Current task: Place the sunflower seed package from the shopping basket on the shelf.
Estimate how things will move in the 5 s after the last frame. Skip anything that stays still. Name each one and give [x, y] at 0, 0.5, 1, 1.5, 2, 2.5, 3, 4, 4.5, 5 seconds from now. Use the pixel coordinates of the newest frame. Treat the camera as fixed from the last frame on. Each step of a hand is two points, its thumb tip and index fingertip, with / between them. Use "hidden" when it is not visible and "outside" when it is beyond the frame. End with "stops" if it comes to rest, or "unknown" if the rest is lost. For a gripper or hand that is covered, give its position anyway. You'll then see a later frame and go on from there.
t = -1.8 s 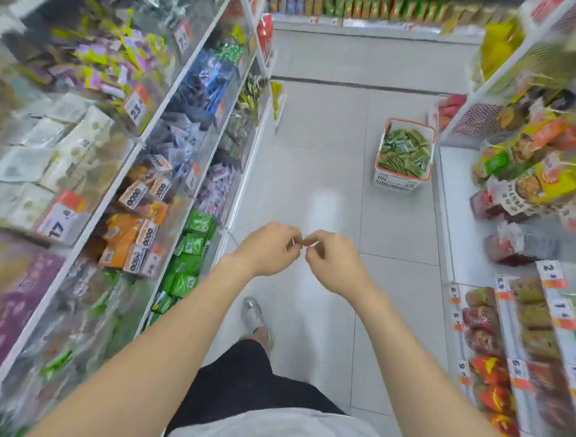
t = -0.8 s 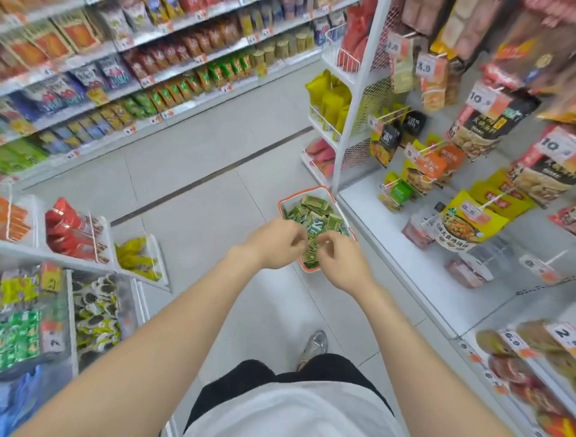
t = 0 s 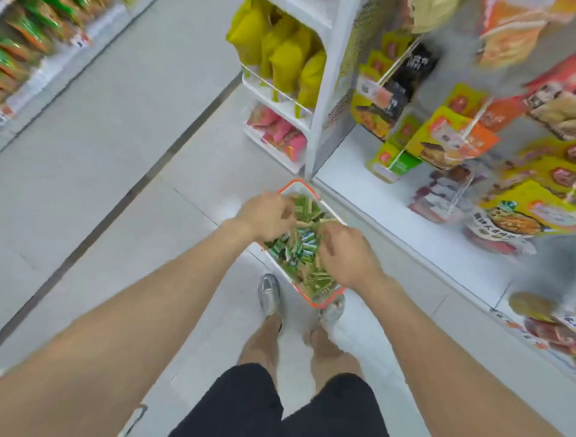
white shopping basket with orange handles: [301, 245] [301, 245] [307, 240] [305, 238] [307, 238] [308, 242] [340, 284] outside outside outside
left hand: [290, 217]/[286, 221] [279, 207]/[274, 200] [284, 205]/[281, 208] [318, 249]/[320, 246] [324, 237]/[323, 241] [316, 230]/[320, 246] [388, 272]/[376, 292] outside unknown
right hand: [323, 244]/[318, 237] [294, 217]/[293, 218] [301, 233]/[300, 233] [338, 275]/[350, 275] [314, 261]/[313, 254] [300, 263]/[302, 254] [331, 321]/[330, 319] outside outside unknown

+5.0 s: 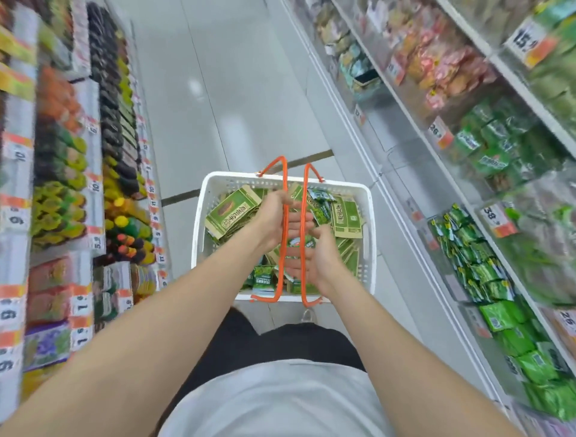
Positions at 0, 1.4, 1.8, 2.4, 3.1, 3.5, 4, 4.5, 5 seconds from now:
white shopping basket with orange handles: [284, 237] [341, 171] [334, 182] [331, 196] stops
left hand: [293, 205]/[304, 211] [362, 132]/[362, 142] [352, 156]/[351, 160] [351, 175]/[343, 181] [334, 159]/[341, 156] [326, 167]/[334, 166] [326, 176]/[328, 176] [353, 167]/[355, 169] [351, 172]/[354, 174]
right hand: [314, 228]/[293, 238] [363, 134]/[357, 139] [355, 173]/[358, 173] [349, 175]/[347, 176] [354, 199]/[369, 190] [348, 203]/[351, 202] [334, 194]/[334, 193] [350, 192]/[352, 195] [331, 199]/[340, 196]

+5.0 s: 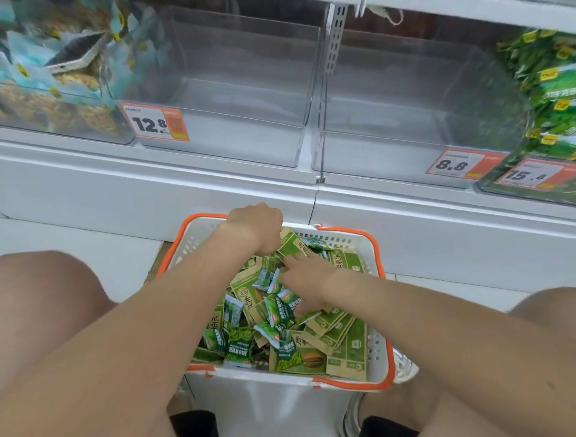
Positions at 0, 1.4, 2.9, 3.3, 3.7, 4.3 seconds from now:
left hand: [271, 230]/[274, 226] [331, 97]/[301, 89] [326, 106]/[322, 94] [290, 242]/[275, 239] [290, 226]/[285, 230] [291, 216]/[290, 221]
right hand: [297, 315]/[294, 287] [345, 83]/[347, 88] [348, 95]/[351, 94] [343, 228]/[349, 228] [337, 257]/[322, 251] [338, 254]/[334, 257]

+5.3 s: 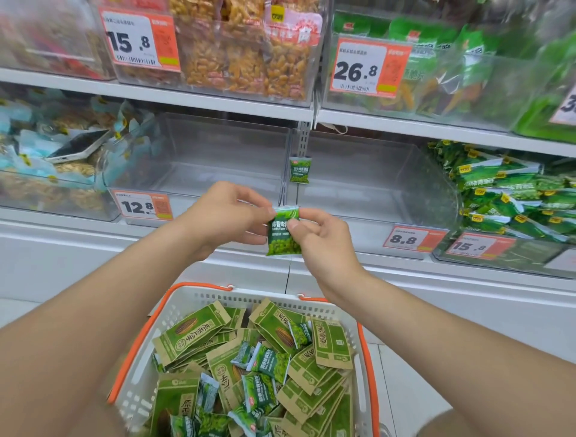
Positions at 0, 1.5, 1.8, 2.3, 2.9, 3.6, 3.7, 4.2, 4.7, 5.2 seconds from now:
small green pea snack packet: [284, 231] [303, 173] stops
small green pea snack packet: [301, 332] [301, 332] [301, 332] [301, 332] [301, 332] [286, 334] [279, 318] [276, 227] [288, 213] [311, 182]
left hand: [272, 214]/[269, 212] [288, 198]/[279, 190] [290, 195]/[278, 189] [294, 188]/[277, 182] [277, 291]/[277, 288] [257, 278]/[268, 277] [247, 272]/[254, 272] [268, 236]/[262, 213] [262, 204]/[275, 193] [290, 191]/[268, 192]
right hand: [291, 224]/[293, 216] [308, 166]/[324, 153] [307, 175]/[309, 166] [309, 172]/[309, 174] [305, 320]/[314, 322] [289, 327]/[292, 324] [274, 313]/[278, 305] [282, 226]/[290, 222] [293, 213]/[290, 200] [312, 182]/[319, 181]

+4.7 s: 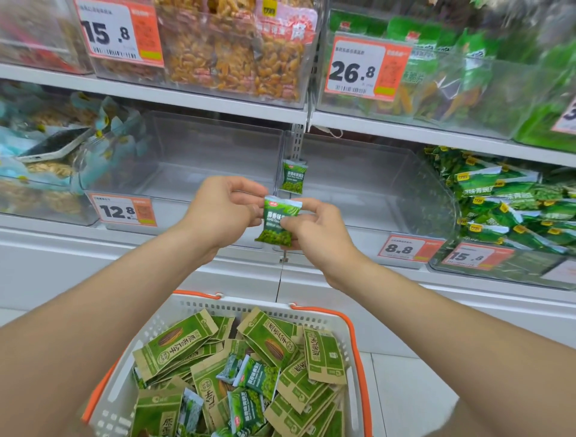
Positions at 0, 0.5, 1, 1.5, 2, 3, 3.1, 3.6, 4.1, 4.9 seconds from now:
small green pea snack packet: [279, 221] [304, 186] [296, 183] [297, 180] [295, 175] stops
green and tan sunflower seed package: [324, 356] [324, 356] [324, 356] [324, 356] [324, 356] [298, 329] [294, 310] [278, 260] [241, 201] [175, 143]
left hand: [252, 211]/[265, 199] [281, 197]/[258, 198] [282, 203]/[258, 216] [282, 200]/[255, 217] [269, 203]/[260, 201] [281, 288]/[260, 300] [273, 278]/[257, 284] [265, 276]/[269, 257] [190, 190]/[202, 182] [151, 181]/[129, 202]
right hand: [284, 221]/[281, 206] [305, 186]/[313, 186] [301, 187]/[300, 185] [291, 180]/[303, 182] [300, 182]/[299, 183] [307, 319]/[306, 322] [303, 295]/[295, 293] [310, 221]/[298, 199] [254, 168]/[249, 184] [178, 137]/[193, 130]

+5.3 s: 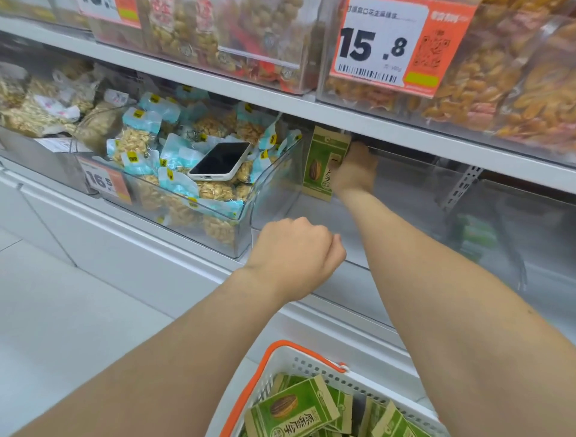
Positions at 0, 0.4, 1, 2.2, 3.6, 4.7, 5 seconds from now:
green and tan sunflower seed package: [325, 163] [323, 165] [325, 164] [340, 170] stops
green and tan sunflower seed package: [292, 410] [292, 410] [292, 410] [292, 410] [291, 348] [335, 234] [348, 188]
left hand: [337, 231]/[307, 258] [334, 229]/[309, 257] [337, 233]/[305, 260] [326, 347]/[312, 352] [328, 391]/[324, 329] [339, 219]/[348, 235] [311, 205]/[317, 199]
right hand: [335, 160]/[351, 150] [329, 160]/[360, 152] [341, 169]/[349, 162] [378, 325]/[367, 321] [343, 395]/[321, 335] [376, 226]/[360, 243] [377, 177]/[370, 210]

